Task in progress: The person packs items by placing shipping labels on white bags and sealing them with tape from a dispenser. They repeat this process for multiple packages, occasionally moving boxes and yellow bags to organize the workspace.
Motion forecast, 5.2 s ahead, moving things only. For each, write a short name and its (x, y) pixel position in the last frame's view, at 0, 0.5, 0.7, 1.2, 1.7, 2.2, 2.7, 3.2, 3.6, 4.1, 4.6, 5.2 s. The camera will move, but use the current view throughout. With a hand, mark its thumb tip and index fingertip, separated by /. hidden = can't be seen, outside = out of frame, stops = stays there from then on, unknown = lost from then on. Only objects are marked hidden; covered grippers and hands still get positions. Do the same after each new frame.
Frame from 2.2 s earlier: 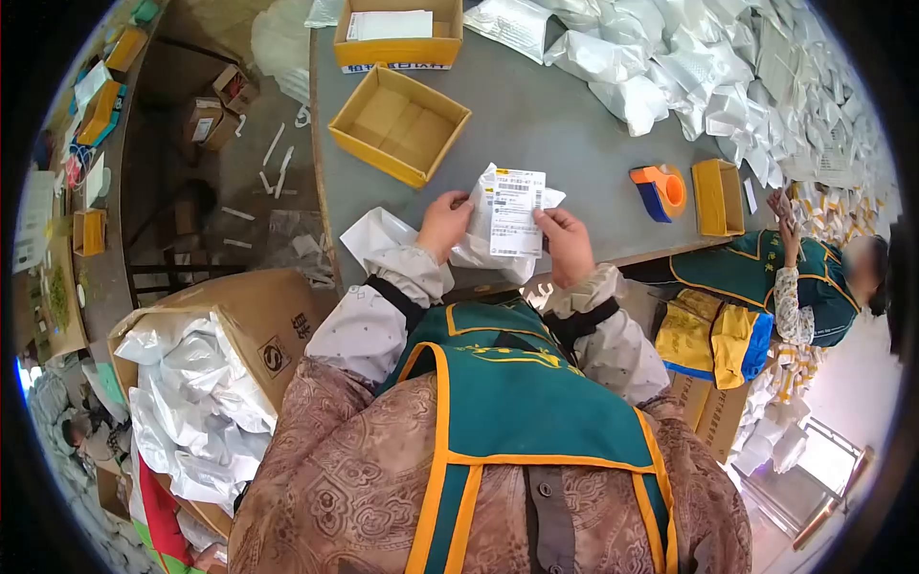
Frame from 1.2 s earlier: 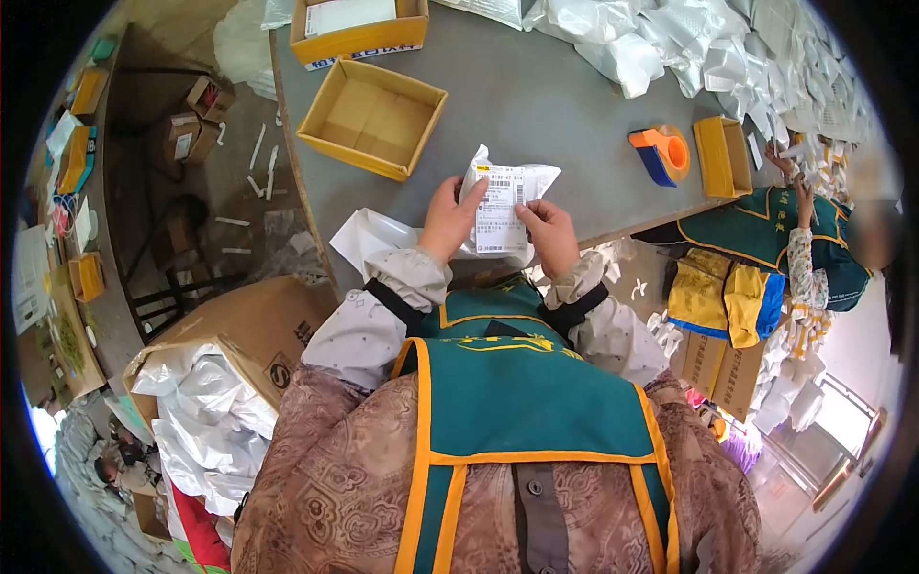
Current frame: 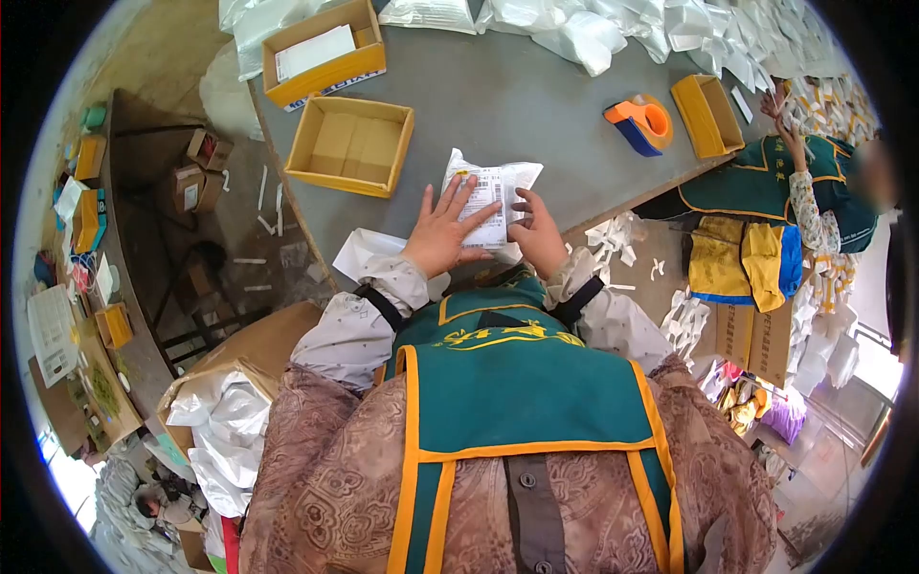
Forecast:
white mailer bag: (487, 204) (483, 206) (481, 209) (491, 215) (505, 406) (570, 500) (563, 472) (563, 472) hidden hidden hidden hidden
printed shipping label: (482, 207) (484, 198) (481, 199) (487, 209) (495, 390) (567, 497) hidden hidden hidden hidden hidden hidden
open yellow sack: hidden hidden hidden (536, 453) (536, 453) (536, 453) (536, 453) (535, 453) (548, 438) (528, 440) (539, 448) (536, 439)
left hand: (485, 258)/(496, 209) (500, 251)/(513, 231) (508, 261)/(517, 242) (512, 241)/(468, 189) (529, 384)/(467, 409) (561, 481)/(579, 491) (585, 474)/(590, 484) (600, 465)/(605, 458) (622, 457)/(619, 454) (608, 468)/(607, 464) stops
right hand: (509, 228)/(517, 192) (530, 197)/(526, 174) (489, 199)/(476, 175) (502, 178)/(487, 171) (491, 264)/(470, 259) (511, 471)/(504, 474) (500, 499)/(490, 498) (503, 501)/(496, 495) (517, 495)/(512, 488) (498, 481)/(487, 483) (568, 449)/(540, 463) (546, 471)/(545, 479)

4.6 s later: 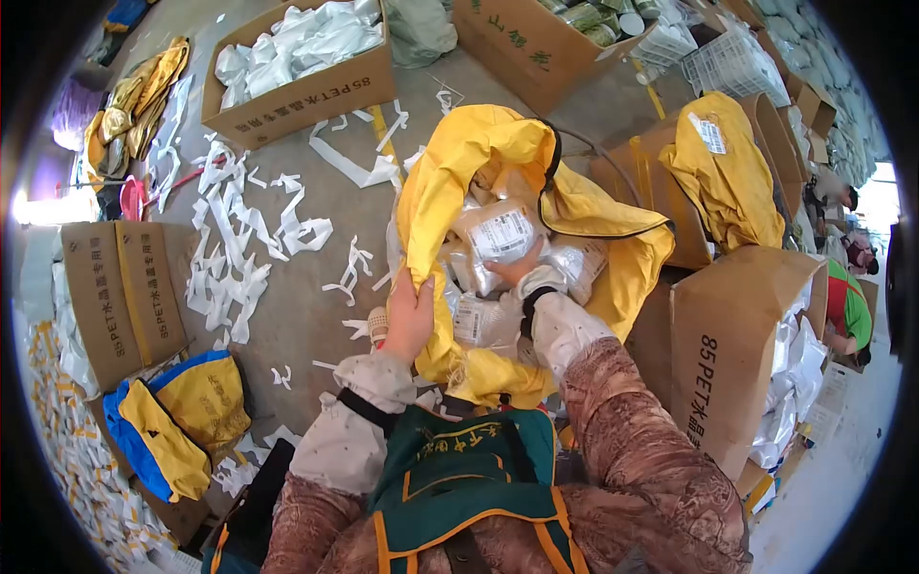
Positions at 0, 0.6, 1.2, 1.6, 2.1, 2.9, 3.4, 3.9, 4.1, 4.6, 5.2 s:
open yellow sack: (517, 251) (512, 258) (505, 236) stops
strip of shipping labels: (631, 527) (631, 527) (631, 527) (631, 527) (631, 527) (647, 516) (651, 515) (708, 536) (727, 523) (766, 486) (764, 471)
left hand: (427, 281)/(419, 265) (422, 266)/(417, 254) (466, 286)/(435, 246) (729, 509)/(731, 500) unknown
right hand: (478, 257)/(523, 225) (524, 220)/(524, 191) (579, 318)/(562, 273) (673, 493)/(673, 486) (625, 541)/(624, 544) (648, 508)/(650, 522) (652, 527)/(663, 534) (692, 545)/(691, 537) (709, 537)/(706, 530) (722, 519)/(736, 521) (768, 491)/(765, 490)

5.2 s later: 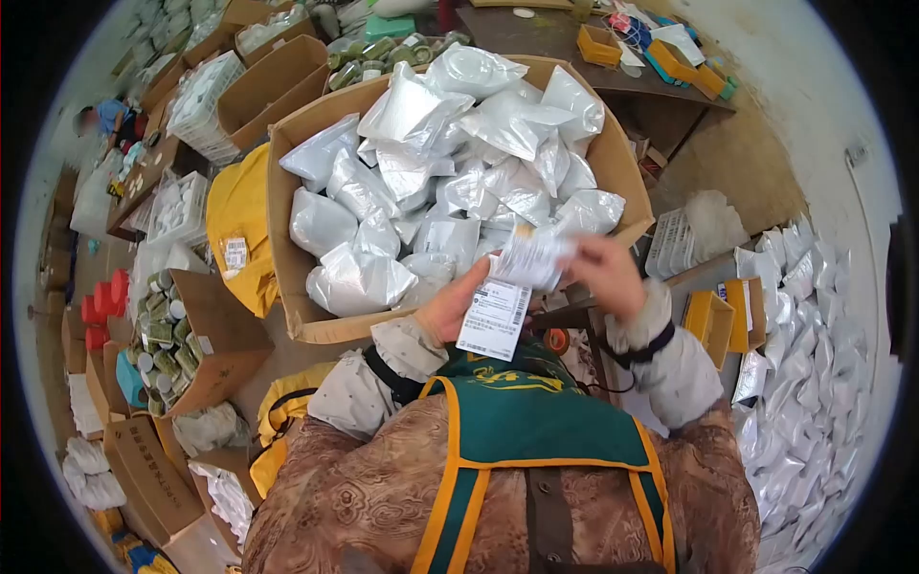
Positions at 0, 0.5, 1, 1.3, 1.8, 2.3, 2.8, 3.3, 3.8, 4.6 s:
strip of shipping labels: (505, 294) (514, 228) (455, 266) (459, 241) (596, 282) (650, 351) (631, 390) (588, 354) (611, 356) (622, 404)
white mailer bag: (514, 122) (514, 122) (506, 106) (597, 134) (649, 345) (652, 379) stops
printed shipping label: hidden hidden hidden hidden hidden hidden hidden (683, 405) (726, 406) (713, 410)
left hand: (485, 257)/(520, 261) (521, 243)/(499, 206) (454, 238)/(451, 214) (461, 211)/(464, 192) (621, 268)/(629, 253) (667, 355)/(671, 350) (647, 405)/(650, 403) (600, 355)/(600, 355) (635, 357)/(666, 334) (646, 410)/(655, 410)
right hand: (559, 263)/(560, 264) (545, 161)/(542, 168) (543, 115)/(536, 98) (653, 145)/(642, 143) (669, 382)/(668, 373) (686, 409)/(692, 407) (657, 405)/(662, 400) (704, 416)/(694, 415) (725, 421)/(725, 420) (717, 434)/(717, 418)

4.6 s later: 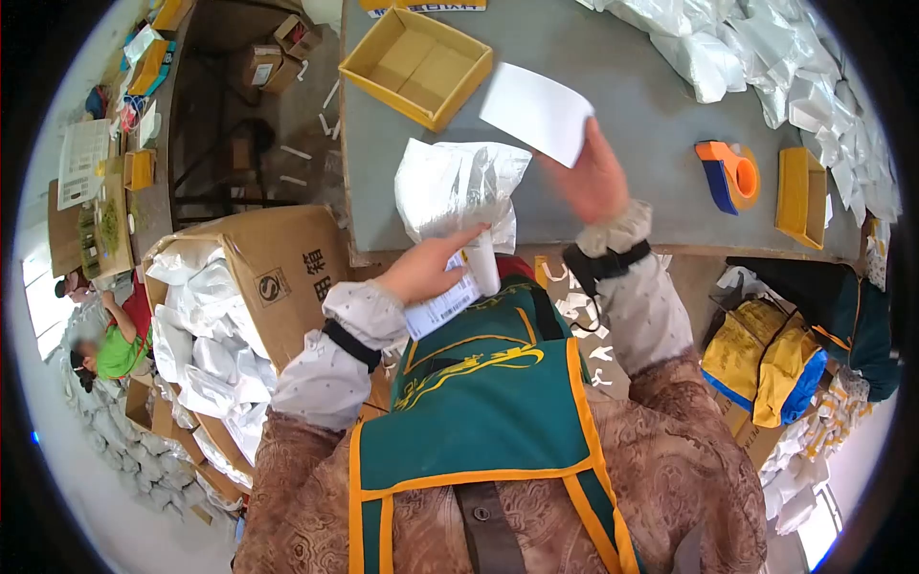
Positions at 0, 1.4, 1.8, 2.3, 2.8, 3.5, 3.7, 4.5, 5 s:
strip of shipping labels: (449, 291) (438, 282) (435, 278) (434, 278) (431, 277) (429, 286) (428, 290) (437, 282) (425, 277)
printed shipping label: (536, 112) (402, 132) (376, 131) (442, 162) (448, 160) (436, 169) (433, 172) (455, 173) (446, 174)
left hand: (465, 269)/(484, 234) (442, 259)/(442, 203) (439, 258)/(444, 205) (437, 256)/(445, 206) (438, 255)/(445, 203) (437, 258)/(443, 207) (436, 261)/(444, 212) (444, 247)/(456, 190) (428, 239)/(413, 175)
right hand: (593, 117)/(561, 102) (447, 122)/(424, 107) (431, 112)/(393, 104) (501, 183)/(467, 171) (504, 215)/(466, 191) (467, 180)/(439, 157) (468, 183)/(432, 143) (500, 233)/(509, 192) (462, 212)/(456, 167)

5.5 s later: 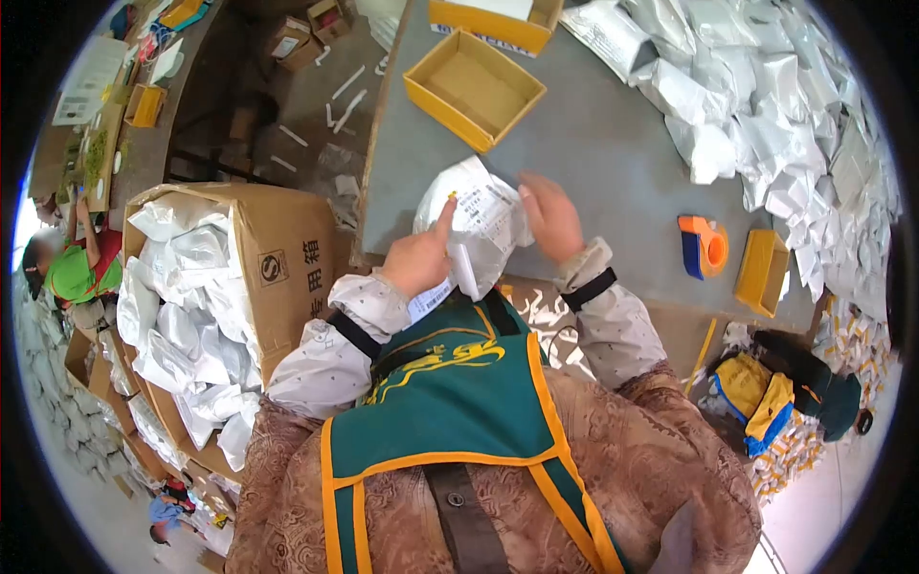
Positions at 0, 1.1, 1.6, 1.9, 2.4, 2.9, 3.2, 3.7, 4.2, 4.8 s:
strip of shipping labels: (434, 294) (428, 303) (430, 304) (432, 306) (433, 312) (367, 375) (362, 441) (397, 487) (420, 493) (377, 506)
white mailer bag: (471, 222) (478, 226) (474, 229) (477, 229) (470, 236) (418, 247) (308, 357) (297, 505) (369, 560) (386, 544)
printed shipping label: (480, 210) (491, 216) (485, 224) (486, 225) (480, 230) (430, 244) (312, 364) (292, 494) (356, 549) hidden
left hand: (445, 264)/(446, 201) (439, 273)/(446, 209) (437, 275)/(440, 215) (437, 278)/(442, 220) (438, 280)/(441, 220) (363, 358)/(349, 326) (349, 436)/(332, 416) (387, 489)/(377, 481) (408, 500)/(401, 493) (371, 511)/(358, 505)
right hand: (522, 193)/(525, 178) (512, 252)/(543, 202) (511, 211)/(507, 218) (502, 220)/(501, 208) (470, 193)/(469, 204) (418, 195)/(408, 205) (271, 333)/(270, 328) (263, 496)/(265, 491) (339, 556)/(344, 552) (191, 367)/(170, 357)

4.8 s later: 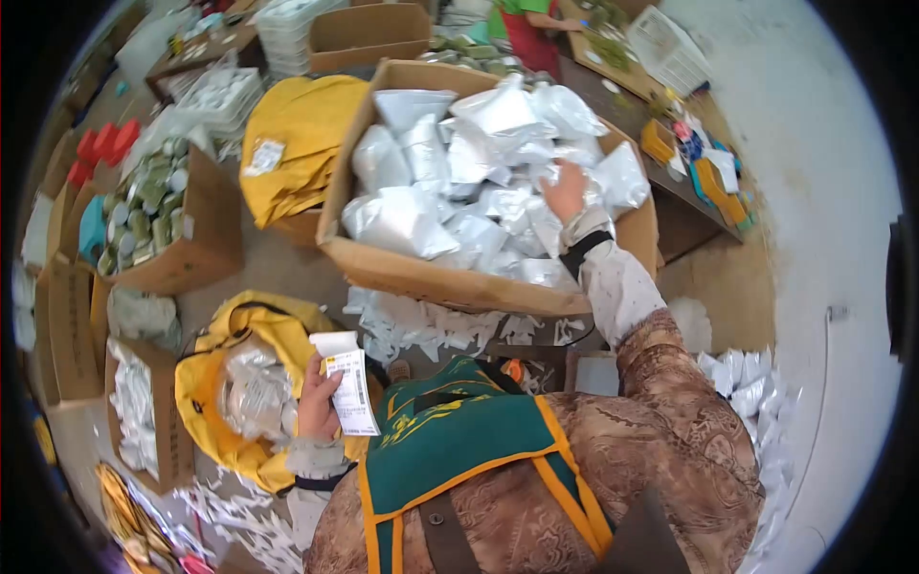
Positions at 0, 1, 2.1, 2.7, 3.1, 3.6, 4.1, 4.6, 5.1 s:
strip of shipping labels: (349, 385) (487, 346) (605, 438) (624, 450) (625, 451) (623, 447) (512, 407) (481, 425) (494, 416)
white mailer bag: (563, 201) (657, 266) (626, 444) (654, 467) stops
printed shipping label: hidden hidden hidden hidden hidden hidden (675, 447) (630, 448) (623, 444)
left hand: (339, 377)/(331, 350) (489, 350)/(493, 302) (611, 438)/(624, 416) (605, 466)/(615, 452) (610, 460)/(614, 455) (601, 459)/(608, 454) (500, 420)/(499, 411) (488, 427)/(486, 420) (502, 415)/(502, 410)
right hand: (536, 179)/(555, 160) (676, 303)/(664, 285) (619, 451)/(632, 439) (662, 438)/(659, 436) (658, 451)/(665, 447) (619, 464)/(624, 460) (680, 463)/(679, 460) (613, 468)/(623, 460) (613, 452)/(631, 438)

